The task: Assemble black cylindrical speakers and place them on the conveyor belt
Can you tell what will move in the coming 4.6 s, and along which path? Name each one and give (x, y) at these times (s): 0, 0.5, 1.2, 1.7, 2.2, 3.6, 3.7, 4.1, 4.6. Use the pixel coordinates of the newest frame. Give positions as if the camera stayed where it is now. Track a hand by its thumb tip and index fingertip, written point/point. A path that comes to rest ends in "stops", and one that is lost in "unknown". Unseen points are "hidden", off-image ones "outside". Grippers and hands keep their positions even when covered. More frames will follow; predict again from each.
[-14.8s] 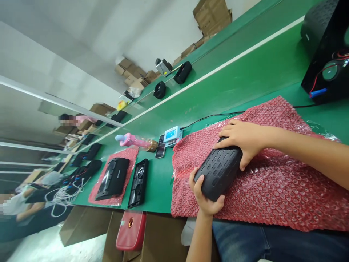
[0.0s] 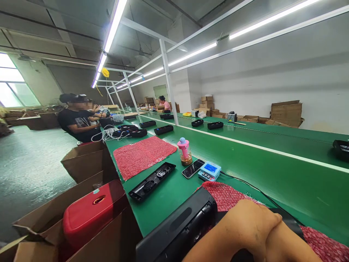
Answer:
black cylindrical speaker with textured grille: (281, 222) (281, 222) (262, 256) outside outside outside stops
black cylindrical speaker: (177, 229) (177, 229) (177, 229) (181, 235) (187, 232) (240, 197) (246, 194) (253, 191) (255, 189)
left hand: (267, 253)/(287, 223) (278, 249)/(275, 227) outside/(276, 213) (192, 238)/(187, 199) (193, 249)/(193, 191) (244, 223)/(239, 158) (247, 220)/(241, 158) (257, 201)/(243, 161) (261, 197)/(247, 166)

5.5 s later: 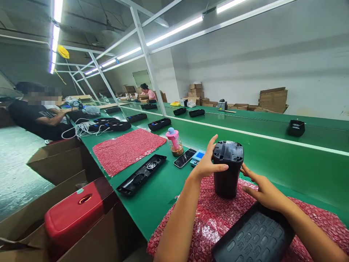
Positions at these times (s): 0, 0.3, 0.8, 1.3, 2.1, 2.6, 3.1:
black cylindrical speaker with textured grille: (255, 237) (255, 237) (274, 235) (261, 243) (329, 202) (323, 196) (282, 179)
left hand: (229, 170)/(217, 136) (227, 157)/(222, 141) outside/(264, 203) outside/(256, 189) outside/(285, 146) unknown
right hand: (245, 187)/(240, 162) (243, 188)/(242, 163) (274, 170)/(272, 153) outside (347, 196)/outside (322, 206)/(335, 161) (274, 196)/(278, 169)

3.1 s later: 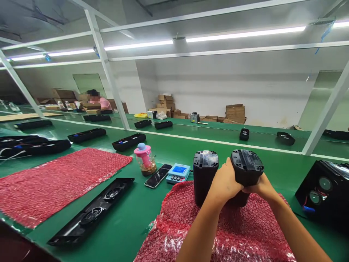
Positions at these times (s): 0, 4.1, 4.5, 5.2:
black cylindrical speaker with textured grille: (244, 175) (230, 175) stops
left hand: (245, 187)/(234, 157) (209, 179)/(192, 162) (205, 194)/(190, 170) (203, 199)/(199, 178)
right hand: (241, 189)/(242, 168) (249, 186)/(258, 164) (228, 181)/(241, 163) (211, 205)/(213, 184)

